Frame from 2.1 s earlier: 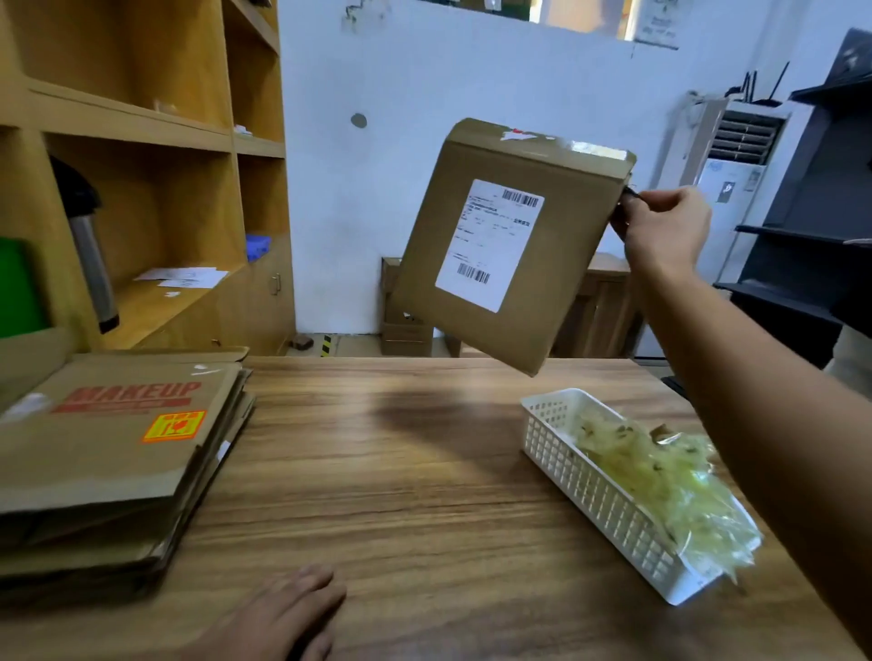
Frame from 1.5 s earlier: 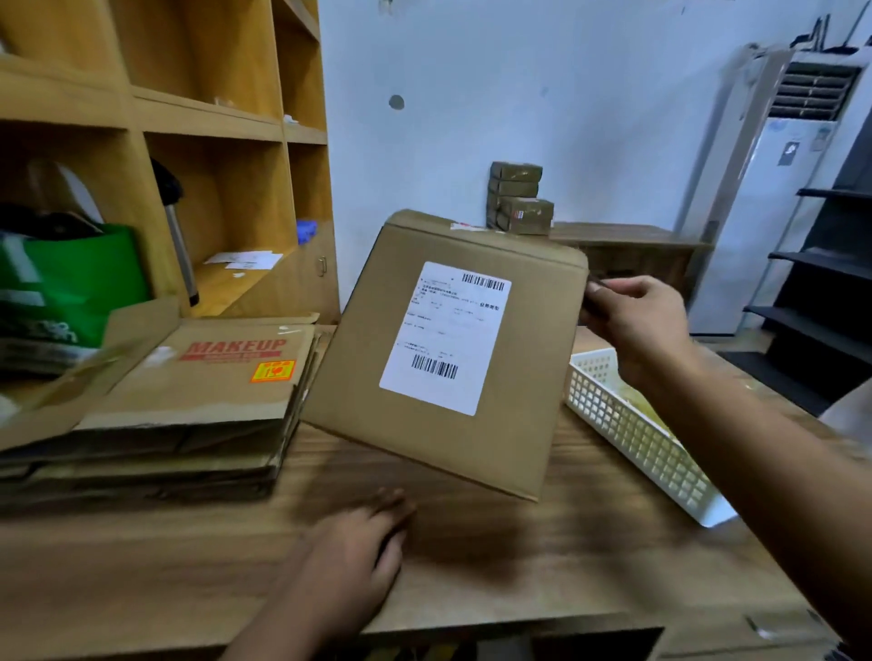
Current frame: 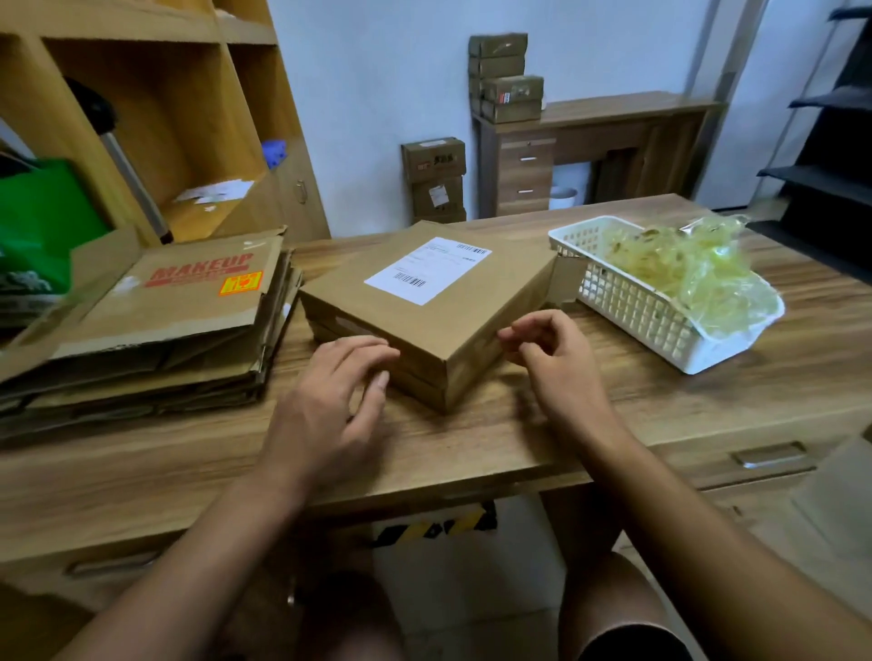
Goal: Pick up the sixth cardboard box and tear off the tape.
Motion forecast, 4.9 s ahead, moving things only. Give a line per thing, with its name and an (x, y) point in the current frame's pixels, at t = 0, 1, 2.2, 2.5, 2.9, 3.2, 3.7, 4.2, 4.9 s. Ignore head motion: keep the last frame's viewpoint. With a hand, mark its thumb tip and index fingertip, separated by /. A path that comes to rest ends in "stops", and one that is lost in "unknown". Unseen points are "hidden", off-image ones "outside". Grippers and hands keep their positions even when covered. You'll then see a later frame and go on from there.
left hand: (380, 377)/(393, 353) (450, 319)/(471, 303) (444, 318)/(465, 305) (441, 320)/(466, 307) (428, 321)/(456, 312) (420, 320)/(448, 314) stops
right hand: (528, 356)/(517, 333) (532, 359)/(516, 335) (530, 349)/(512, 335) (532, 350)/(513, 338) (531, 354)/(510, 341) (528, 356)/(509, 345) (512, 364)/(489, 354) (532, 363)/(515, 336) (529, 361)/(512, 339)

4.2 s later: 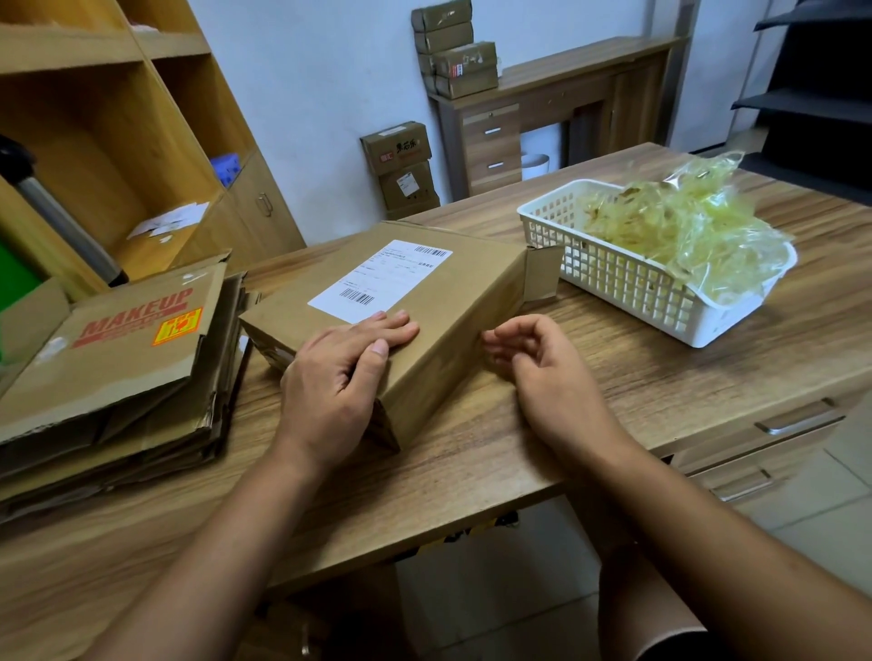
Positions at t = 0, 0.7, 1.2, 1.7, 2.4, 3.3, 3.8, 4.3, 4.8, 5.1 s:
right hand: (519, 362)/(495, 336) (515, 361)/(491, 341) (505, 363)/(471, 352) (506, 359)/(478, 352) (494, 366)/(463, 364) (464, 383)/(437, 384) (479, 371)/(453, 360) (475, 374)/(452, 368) (468, 378)/(442, 374) (465, 377)/(446, 365)

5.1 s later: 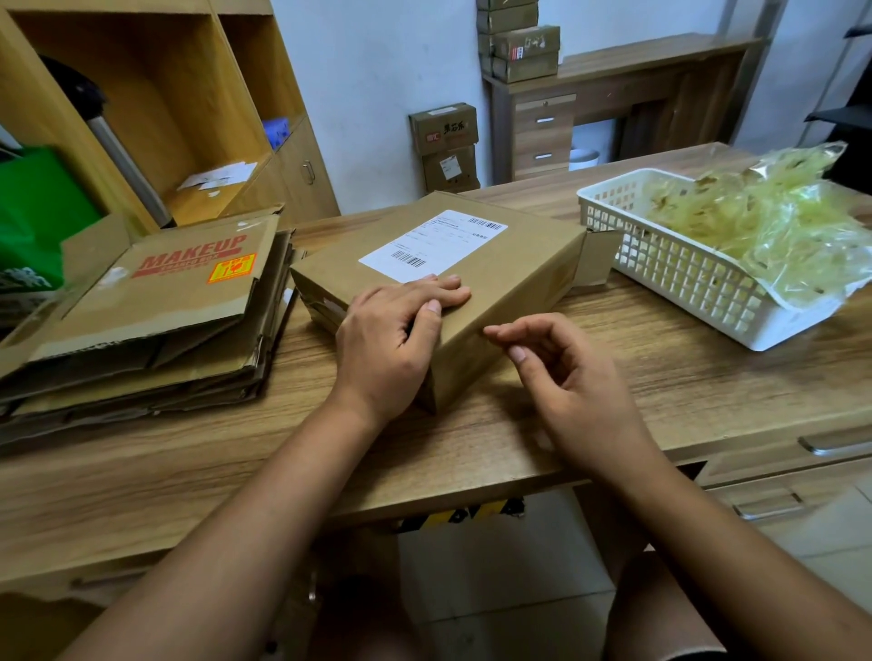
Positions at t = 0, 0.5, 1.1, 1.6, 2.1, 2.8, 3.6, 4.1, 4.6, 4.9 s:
strip of clear packing tape: hidden hidden (482, 339) (476, 370) (454, 400) (513, 369) (544, 381) (503, 400) (528, 367) (445, 406)
left hand: (430, 300)/(462, 291) (430, 300)/(463, 292) (430, 300)/(463, 291) (431, 298)/(464, 290) (430, 296)/(463, 290) (455, 322)/(471, 284) (470, 317)/(486, 282) (482, 313)/(475, 276) (419, 326)/(425, 272) (430, 321)/(423, 273)
right hand: (514, 347)/(499, 331) (481, 334)/(501, 313) (487, 334)/(497, 327) (480, 377)/(485, 348) (468, 428)/(472, 427) (537, 356)/(537, 362) (565, 380)/(553, 372) (469, 434)/(511, 378) (547, 376)/(531, 357) (455, 464)/(437, 441)

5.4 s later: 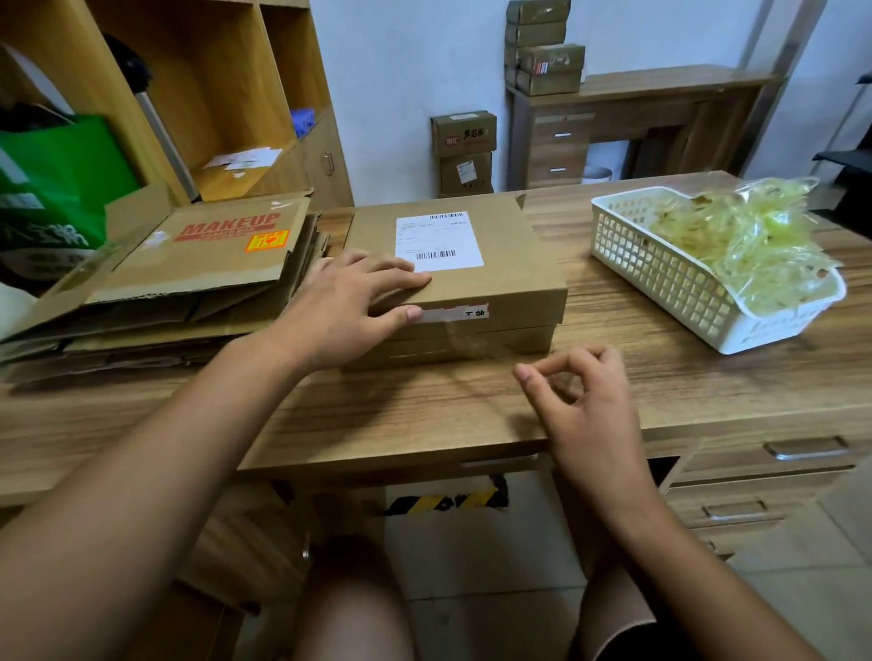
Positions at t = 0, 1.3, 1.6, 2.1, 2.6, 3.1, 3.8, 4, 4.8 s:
brown cardboard box with white shipping label: (450, 275) (459, 281) (460, 278) (453, 280) (447, 274) (437, 270) stops
strip of clear packing tape: (493, 354) (476, 358) (435, 402) (499, 365) (477, 405) (431, 381) (524, 352) (508, 361) (471, 323)
left hand: (418, 304)/(428, 268) (414, 337)/(444, 281) (428, 326)/(447, 274) (419, 361)/(445, 281) (452, 347)/(464, 268) (460, 329)/(470, 268) (509, 356)/(505, 321) (500, 357)/(497, 327) (425, 312)/(428, 312)
right hand: (518, 369)/(531, 377) (501, 376)/(518, 370) (444, 448)/(450, 443) (517, 383)/(553, 379) (480, 441)/(505, 441) (488, 418)/(502, 408) (529, 366)/(522, 358) (529, 380)/(499, 352) (564, 357)/(540, 336)

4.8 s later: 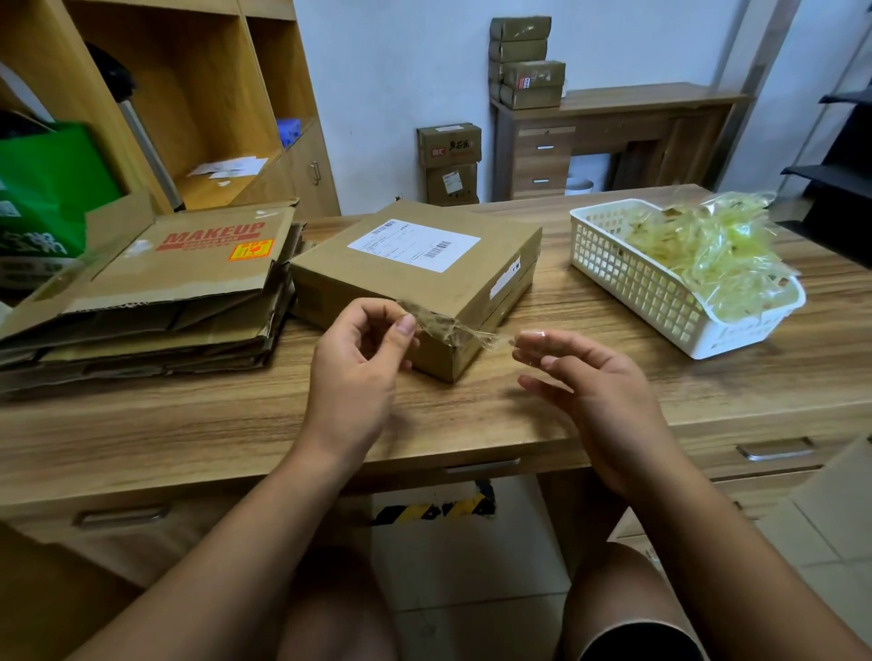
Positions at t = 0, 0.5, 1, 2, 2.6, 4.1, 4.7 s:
strip of clear packing tape: (452, 330) (475, 366) (482, 385) (696, 189) (723, 225) hidden hidden
left hand: (407, 320)/(411, 320) (466, 344)/(468, 336) (487, 360)/(482, 352) (418, 278)/(429, 280) (409, 295)/(421, 303) (395, 289)/(409, 290) (422, 319)/(435, 276)
right hand: (543, 362)/(520, 343) (516, 359)/(501, 315) (480, 390)/(471, 327) (722, 174)/(703, 164) (746, 200)/(717, 204) (725, 189)/(712, 145) (529, 310)/(521, 260)

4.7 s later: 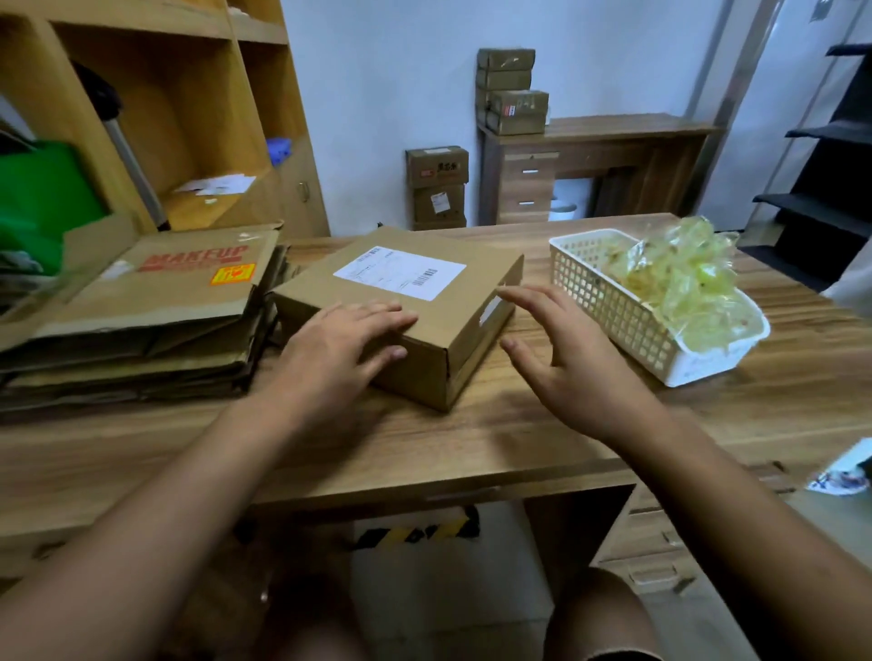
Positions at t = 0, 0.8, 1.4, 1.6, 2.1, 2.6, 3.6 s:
brown cardboard box with white shipping label: (401, 305) (384, 334) (385, 338) (391, 338) stops
left hand: (401, 348)/(414, 306) (427, 362)/(438, 323) (409, 372)/(421, 332) (396, 356)/(420, 332) (386, 352)/(413, 337) stops
right hand: (505, 341)/(498, 292) (506, 398)/(501, 345) (530, 392)/(528, 370) (528, 410)/(516, 382) (434, 454)/(418, 437) (355, 416)/(392, 426) (365, 419)/(381, 421)

